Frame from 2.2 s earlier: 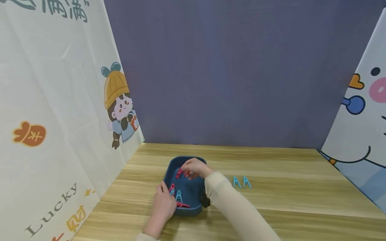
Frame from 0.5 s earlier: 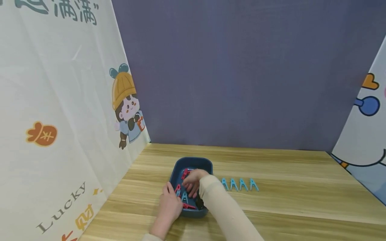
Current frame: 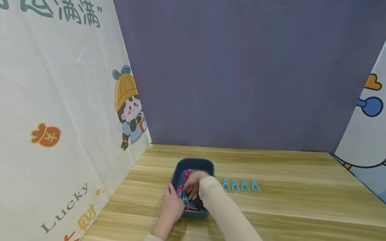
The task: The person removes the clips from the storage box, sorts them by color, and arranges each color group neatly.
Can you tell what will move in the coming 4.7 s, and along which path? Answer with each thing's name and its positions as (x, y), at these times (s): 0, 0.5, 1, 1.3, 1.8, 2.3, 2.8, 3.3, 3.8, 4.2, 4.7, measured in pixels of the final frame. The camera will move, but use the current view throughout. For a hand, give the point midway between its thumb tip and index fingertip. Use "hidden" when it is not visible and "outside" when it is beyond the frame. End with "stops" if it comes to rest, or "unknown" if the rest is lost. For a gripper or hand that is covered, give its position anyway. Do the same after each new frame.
light blue clip: (185, 199) (185, 204) (188, 209) (187, 208) (188, 207) (182, 186) (179, 171) (191, 168) (208, 164) (221, 161) (235, 160)
right hand: (185, 194) (183, 200) (184, 204) (185, 205) (184, 207) (178, 189) (176, 168) (189, 165) (209, 161) (222, 159) (238, 158)

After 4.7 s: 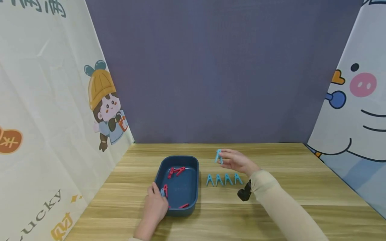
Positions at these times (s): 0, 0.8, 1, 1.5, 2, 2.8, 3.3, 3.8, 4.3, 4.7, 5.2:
light blue clip: (218, 156) (235, 159) (238, 161) (244, 165) (246, 171) (247, 176) stops
right hand: (221, 153) (237, 158) (241, 160) (247, 165) (248, 169) (249, 176) (249, 178) (250, 173) (240, 160) (225, 157) (211, 157)

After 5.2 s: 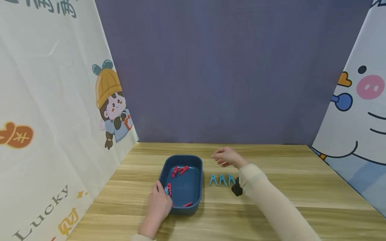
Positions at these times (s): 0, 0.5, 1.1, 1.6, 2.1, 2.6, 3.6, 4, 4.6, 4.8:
right hand: (214, 156) (207, 157) (202, 159) (200, 161) (192, 162) (180, 162) (169, 174) (166, 181) (166, 188) (166, 190)

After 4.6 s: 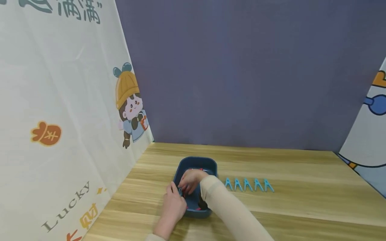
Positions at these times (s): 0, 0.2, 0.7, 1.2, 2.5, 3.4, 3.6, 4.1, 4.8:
light blue clip: (180, 191) (181, 193) (182, 193) (182, 189) (187, 187) (195, 168) (198, 163) (205, 162) (217, 160)
right hand: (180, 189) (180, 191) (183, 191) (184, 186) (188, 181) (192, 162) (197, 162) (204, 159) (217, 158)

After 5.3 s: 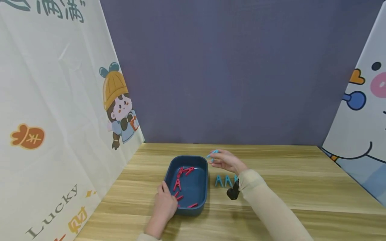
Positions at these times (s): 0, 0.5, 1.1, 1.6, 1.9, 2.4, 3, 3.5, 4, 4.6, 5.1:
light blue clip: (213, 155) (219, 153) (230, 154) (236, 155) (240, 157) (245, 158) (254, 161) (259, 164) (265, 169) (267, 174) (268, 180)
right hand: (212, 155) (222, 154) (232, 154) (239, 155) (241, 157) (247, 158) (256, 162) (260, 164) (267, 169) (270, 174) (269, 180)

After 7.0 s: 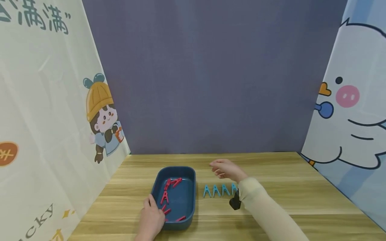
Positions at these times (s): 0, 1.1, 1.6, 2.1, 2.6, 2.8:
right hand: (212, 166) (174, 183) (167, 207) (171, 220) stops

